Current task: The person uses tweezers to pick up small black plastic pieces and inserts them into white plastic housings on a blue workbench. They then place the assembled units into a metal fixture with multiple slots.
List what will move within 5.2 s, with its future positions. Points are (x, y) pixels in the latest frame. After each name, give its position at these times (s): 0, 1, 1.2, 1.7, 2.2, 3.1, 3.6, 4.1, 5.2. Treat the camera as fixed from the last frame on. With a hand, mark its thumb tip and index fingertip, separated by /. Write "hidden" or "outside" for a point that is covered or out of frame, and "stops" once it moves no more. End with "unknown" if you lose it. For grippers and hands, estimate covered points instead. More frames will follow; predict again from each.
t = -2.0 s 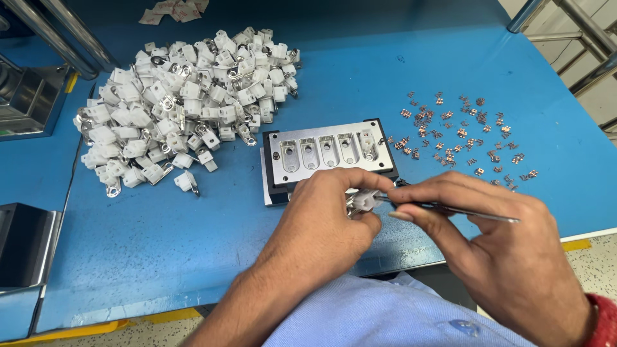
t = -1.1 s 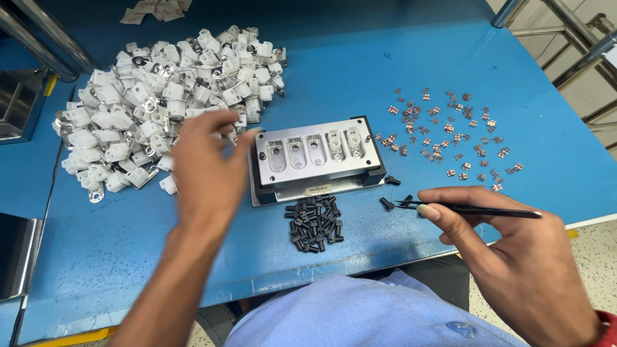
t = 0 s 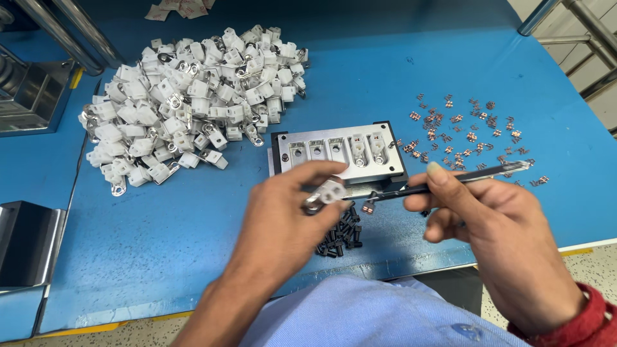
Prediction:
black tweezers: (453, 180) (506, 194) (490, 202) (458, 213) (449, 210) (500, 208) (517, 208) (495, 208) (466, 172)
white plastic housing with metal tab: (327, 193) (356, 206) (360, 201) (356, 215) (359, 213) (335, 151) stops
white plastic housing with metal tab: (215, 158) (215, 158) (215, 158) (215, 158) (215, 158) (215, 158) (216, 159) (218, 171) (370, 190)
small black plastic piece: (441, 219) (441, 219) (441, 219) (441, 219) (441, 219) (441, 219) (441, 219) (440, 218) (378, 164)
left hand: (340, 207)/(340, 175) (367, 198)/(369, 192) (375, 206)/(374, 194) (374, 228)/(377, 206) (369, 227)/(386, 201) (342, 151)/(324, 126) (210, 176)/(212, 151) (230, 179)/(212, 164) (354, 170)/(374, 167)
right hand: (439, 174)/(417, 190) (457, 196)/(445, 183) (438, 213)/(428, 189) (416, 231)/(408, 211) (401, 225)/(390, 202) (459, 211)/(452, 205) (490, 213)/(494, 217) (471, 216)/(466, 216) (464, 161)/(425, 162)

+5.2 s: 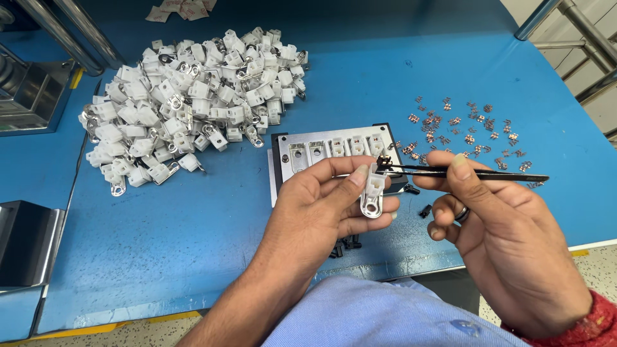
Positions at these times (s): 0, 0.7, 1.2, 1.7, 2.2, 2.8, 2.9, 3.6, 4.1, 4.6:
black tweezers: (468, 173) (502, 177) (475, 188) (454, 195) (487, 191) (508, 197) (507, 198) (496, 197) (481, 198) (475, 199)
white plastic housing with metal tab: (373, 190) (358, 187) (351, 204) (351, 207) (333, 173) (317, 154) stops
white plastic housing with metal tab: (190, 162) (190, 162) (190, 162) (190, 162) (190, 162) (190, 162) (193, 163) (208, 166) (218, 175) (331, 188)
small black plastic piece: (383, 164) (363, 180) (366, 196) (367, 200) hidden hidden hidden hidden hidden hidden
small black plastic piece: (425, 211) (425, 211) (425, 211) (425, 211) (425, 211) (425, 211) (425, 211) (425, 211) (425, 210) (406, 212)
left hand: (358, 170)/(376, 168) (373, 196)/(363, 176) (368, 216)/(366, 190) (359, 226)/(361, 199) (345, 190)/(345, 166) (295, 148)/(276, 127) (235, 142)/(223, 132) (219, 174)/(194, 164) (226, 188)/(213, 175) (356, 202)/(338, 179)
right hand: (466, 163)/(427, 163) (456, 184)/(446, 171) (425, 204)/(412, 189) (415, 212)/(404, 195) (419, 195)/(407, 167) (458, 204)/(452, 186) (458, 207)/(452, 189) (464, 202)/(465, 203) (455, 206)/(460, 209) (452, 206)/(443, 207)

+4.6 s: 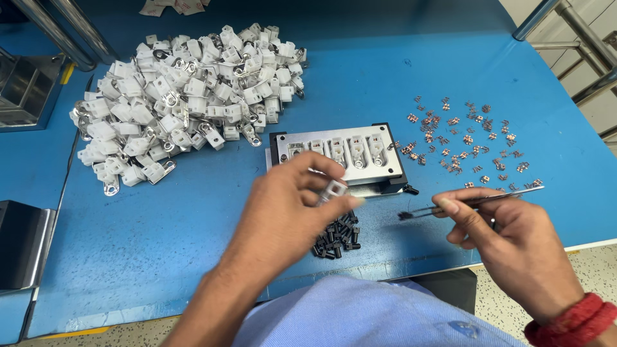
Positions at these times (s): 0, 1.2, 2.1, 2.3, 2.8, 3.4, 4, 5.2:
black tweezers: (474, 201) (427, 193) (458, 231) (448, 235) (455, 234) (465, 216) (449, 218) (464, 213)
white plastic housing with metal tab: (333, 192) (362, 217) (358, 213) (356, 214) (351, 213) (345, 217) (352, 218) (302, 155)
small black plastic piece: (406, 215) hidden (367, 200) (365, 201) (359, 203) (363, 209) (367, 215) hidden
left hand: (357, 204)/(338, 181) (388, 230)/(369, 196) (375, 220)/(374, 213) (372, 220)/(377, 208) (370, 221)/(372, 206) (377, 222)/(370, 205) (381, 230)/(373, 208) (309, 165)/(295, 145)
right hand: (451, 209)/(442, 209) (398, 208)/(381, 200) (412, 236)/(397, 209) (407, 241)/(391, 214) (410, 246)/(395, 219) (424, 229)/(408, 205) (409, 233)/(397, 215) (423, 226)/(412, 201)

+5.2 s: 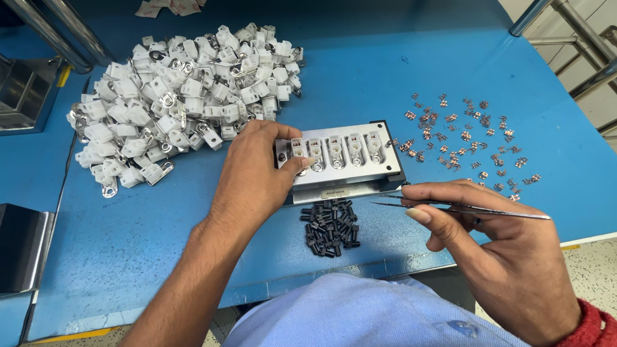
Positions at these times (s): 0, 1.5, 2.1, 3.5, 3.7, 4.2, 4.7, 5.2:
black tweezers: (463, 208) (469, 190) (449, 200) (456, 175) (453, 190) (466, 195) (460, 209) (423, 216)
white plastic housing with metal tab: hidden hidden hidden (346, 190) (365, 198) (359, 195) (349, 201) (343, 219)
small black plastic piece: hidden (410, 197) (371, 212) (367, 164) (365, 177) (364, 183) (359, 197) hidden
left hand: (307, 163)/(293, 143) (235, 145)/(220, 129) (244, 125)/(220, 114) (374, 199)/(351, 178) (396, 208)/(375, 183) (383, 205)/(373, 186) (368, 213)/(366, 192) (360, 231)/(372, 202)
right hand: (422, 222)/(411, 197) (442, 194)/(441, 195) (427, 210)/(413, 203) (453, 172)/(424, 162) (439, 187)/(417, 172) (444, 194)/(427, 183) (407, 225)/(405, 197) (384, 227)/(379, 207)

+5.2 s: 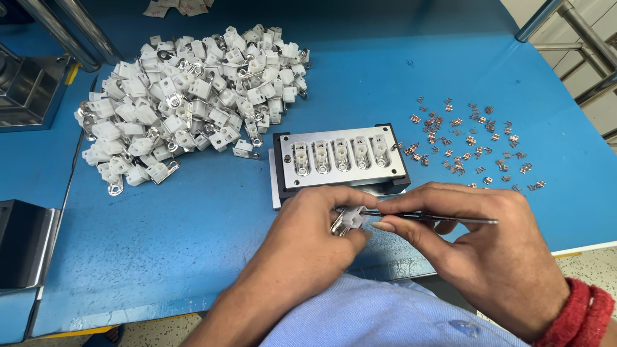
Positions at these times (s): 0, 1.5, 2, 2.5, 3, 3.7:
black tweezers: (429, 217) (465, 185) (425, 201) stops
white plastic housing with metal tab: (348, 220) (257, 175) stops
left hand: (366, 232)/(377, 204) (256, 194)/(240, 166) (258, 198)/(242, 170) (249, 206)/(219, 170) (247, 210)/(218, 173) (224, 208)/(195, 186)
right hand: (389, 228)/(385, 208) (449, 189)/(447, 174) (425, 214)/(415, 196) (424, 215)/(423, 178) (417, 216)/(416, 183) (418, 214)/(420, 190)

